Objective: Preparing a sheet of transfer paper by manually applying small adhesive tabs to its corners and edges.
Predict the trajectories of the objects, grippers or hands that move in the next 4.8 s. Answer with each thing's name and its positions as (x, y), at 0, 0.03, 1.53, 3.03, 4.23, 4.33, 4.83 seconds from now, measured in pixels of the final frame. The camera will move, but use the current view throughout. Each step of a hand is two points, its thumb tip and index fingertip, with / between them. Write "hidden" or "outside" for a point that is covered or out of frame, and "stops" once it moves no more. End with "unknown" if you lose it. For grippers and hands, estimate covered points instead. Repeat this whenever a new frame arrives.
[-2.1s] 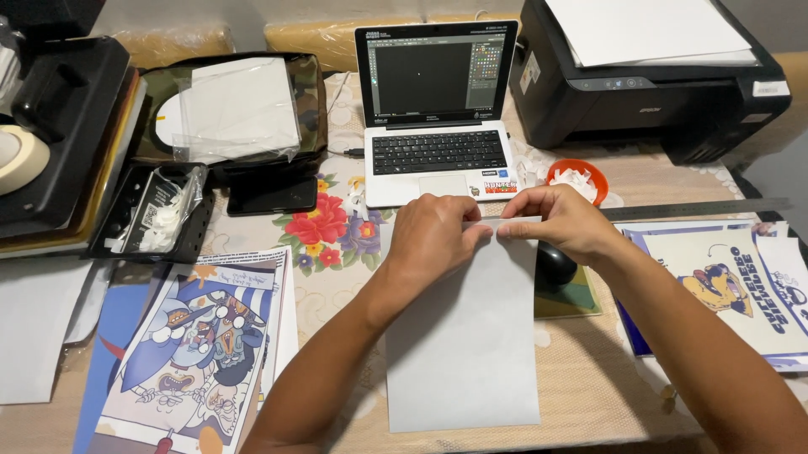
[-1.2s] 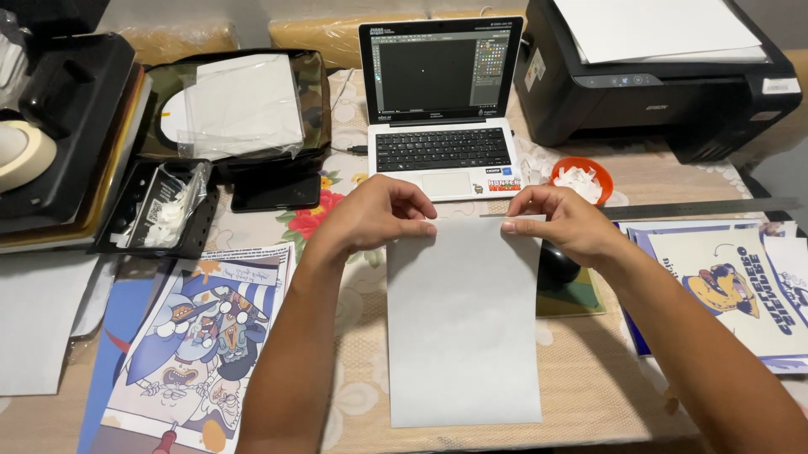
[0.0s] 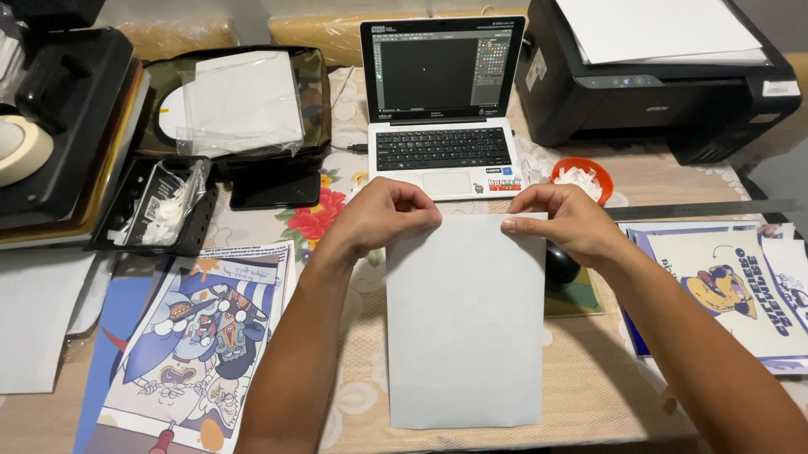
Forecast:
white transfer paper sheet: (466, 322) (466, 322) (465, 322) (490, 327) (441, 350) stops
left hand: (434, 224)/(438, 218) (436, 222)/(438, 219) (429, 236)/(435, 222) (403, 286)/(413, 266) (368, 326)/(332, 329) (369, 327)/(333, 329) (367, 328)/(337, 321)
right hand: (507, 227)/(508, 214) (506, 228)/(508, 214) (509, 236)/(509, 216) (521, 276)/(503, 253) (583, 177)/(585, 169) (581, 179)/(589, 169) (576, 175)/(581, 173)

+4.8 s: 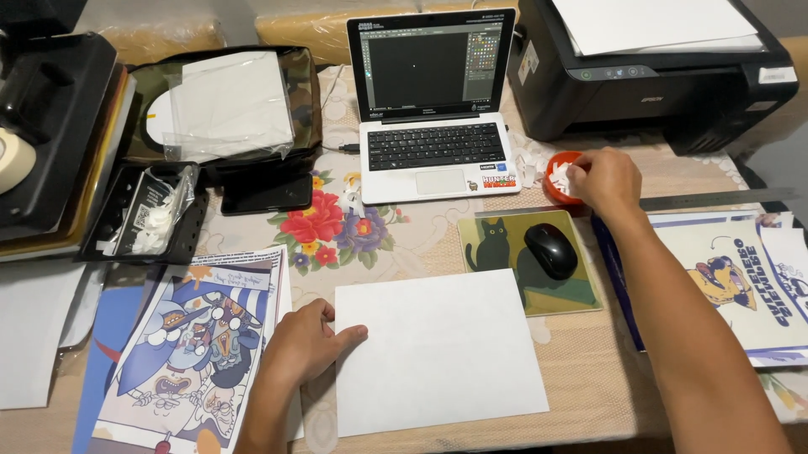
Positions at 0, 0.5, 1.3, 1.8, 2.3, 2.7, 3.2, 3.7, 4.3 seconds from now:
small adhesive tab: hidden hidden (587, 157) (555, 186) (515, 240) (507, 237) (505, 261) (506, 291) (492, 298)
left hand: (363, 331)/(332, 324) (363, 331)/(332, 323) (368, 324)/(330, 307) (497, 255)/(486, 234) (509, 235)/(516, 242) (508, 239)/(510, 251) (491, 239)/(495, 251) (336, 167)/(341, 181) (367, 200)/(367, 202)
right hand: (572, 168)/(576, 166) (570, 179)/(574, 173) (589, 155)/(591, 157) (555, 196)/(561, 183) (519, 236)/(519, 234) (517, 240)/(509, 248) (522, 251)/(514, 262) (520, 283)/(522, 285) (495, 297)/(501, 287)

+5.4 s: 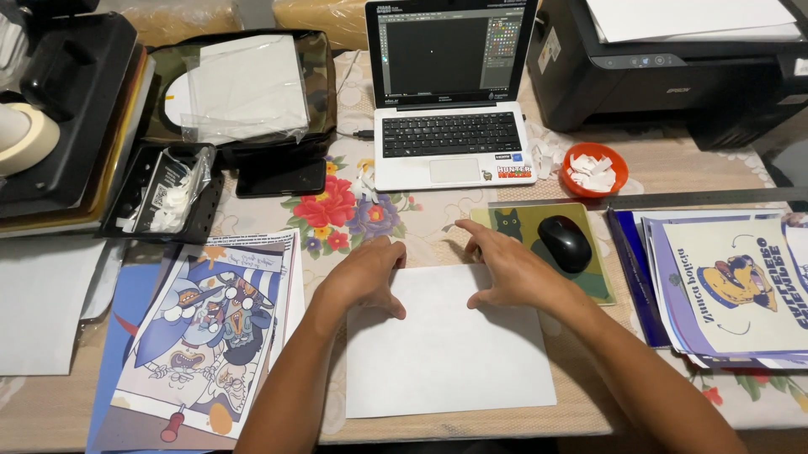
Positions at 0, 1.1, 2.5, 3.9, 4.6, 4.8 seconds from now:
small adhesive tab: (448, 227) (440, 227) (422, 259) (418, 247) stops
left hand: (399, 322)/(399, 272) (400, 305)/(399, 269) (396, 274)/(396, 269) (398, 248)/(403, 261) (403, 252)/(402, 265) (405, 251)/(403, 264)
right hand: (475, 311)/(461, 222) (474, 307)/(452, 222) (429, 268)/(432, 236) (422, 263)/(427, 233) (423, 264)/(426, 230) (425, 264)/(432, 223)

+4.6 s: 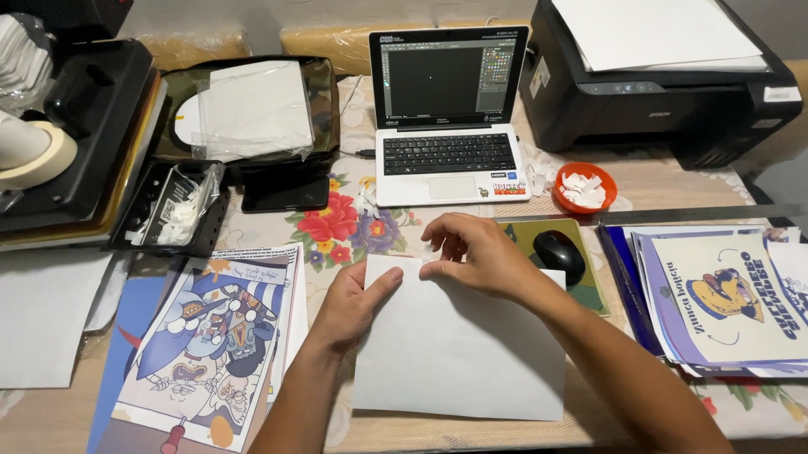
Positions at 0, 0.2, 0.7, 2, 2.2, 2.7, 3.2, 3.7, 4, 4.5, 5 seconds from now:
right hand: (425, 273)/(428, 241) (427, 274)/(434, 234) (430, 266)/(430, 260) (432, 264)/(446, 275) (433, 265)/(447, 274) (428, 269)/(431, 263) (436, 269)/(435, 268) stops

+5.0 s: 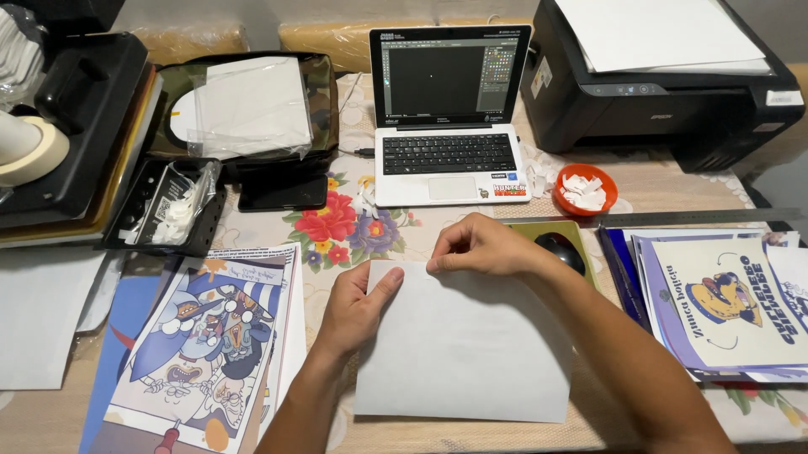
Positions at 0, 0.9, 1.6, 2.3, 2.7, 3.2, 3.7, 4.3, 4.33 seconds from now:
white transfer paper sheet: (465, 340) (459, 340) (427, 350) stops
left hand: (402, 266)/(406, 280) (401, 266)/(405, 284) (360, 287)/(339, 276) (372, 296)/(343, 276) stops
right hand: (433, 272)/(433, 273) (419, 288)/(426, 284) (548, 270)/(558, 244) (544, 267)/(544, 245) stops

